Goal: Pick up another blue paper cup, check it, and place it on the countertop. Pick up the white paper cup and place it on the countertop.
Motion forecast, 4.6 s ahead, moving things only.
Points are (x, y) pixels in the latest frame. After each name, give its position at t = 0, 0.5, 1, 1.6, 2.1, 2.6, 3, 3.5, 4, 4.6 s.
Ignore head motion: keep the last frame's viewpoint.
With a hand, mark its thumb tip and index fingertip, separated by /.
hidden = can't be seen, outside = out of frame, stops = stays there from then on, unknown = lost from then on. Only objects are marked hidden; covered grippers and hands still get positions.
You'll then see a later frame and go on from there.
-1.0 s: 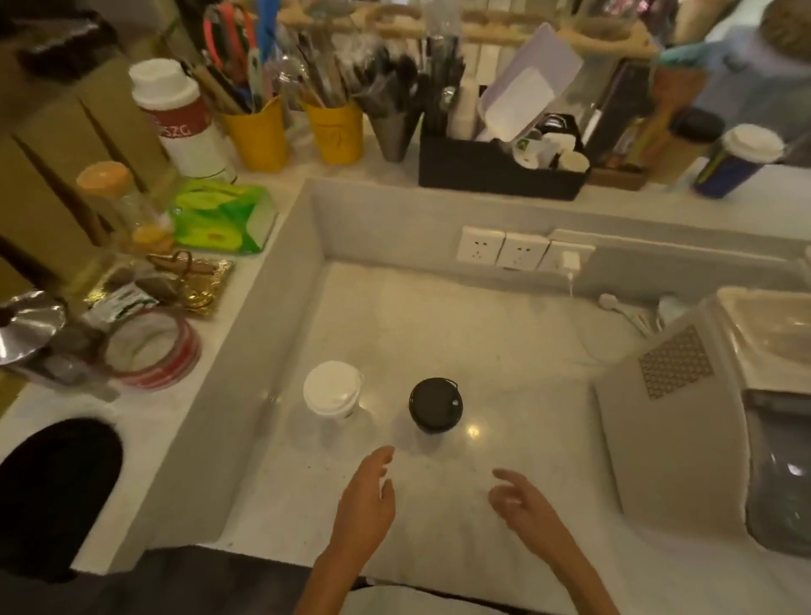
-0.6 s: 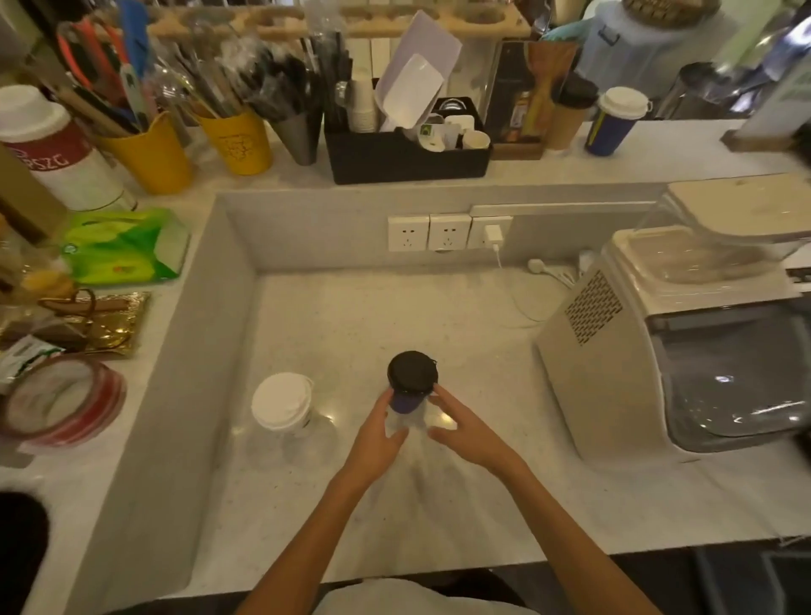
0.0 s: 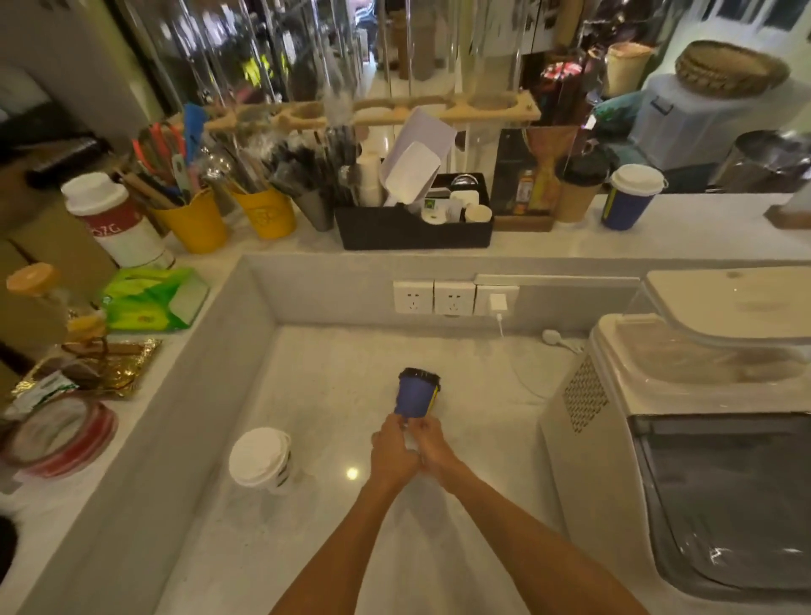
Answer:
blue paper cup with black lid and yellow stripe: (416, 394) (402, 380) (395, 279) (757, 106) (720, 195) (695, 196) stops
white jasmine-print paper cup with white lid: (262, 460) (262, 460) (262, 460) (262, 460) (262, 460) (262, 460) (262, 460) (262, 460) (255, 461) (426, 240)
left hand: (418, 451)/(410, 431) (419, 395)/(409, 401) (409, 291)/(381, 295) (746, 137)/(703, 112) (717, 222)/(697, 193) (667, 224)/(664, 227) (617, 154)/(609, 183) (263, 386)/(254, 374) (257, 479)/(257, 448) (439, 254)/(414, 208)
right hand: (411, 425)/(408, 428) (421, 383)/(417, 400) (389, 270)/(399, 283) (758, 114)/(751, 90) (711, 219)/(721, 196) (719, 220)/(717, 207) (771, 79)/(749, 101) (323, 333)/(321, 331) (283, 480)/(260, 443) (443, 176)/(417, 226)

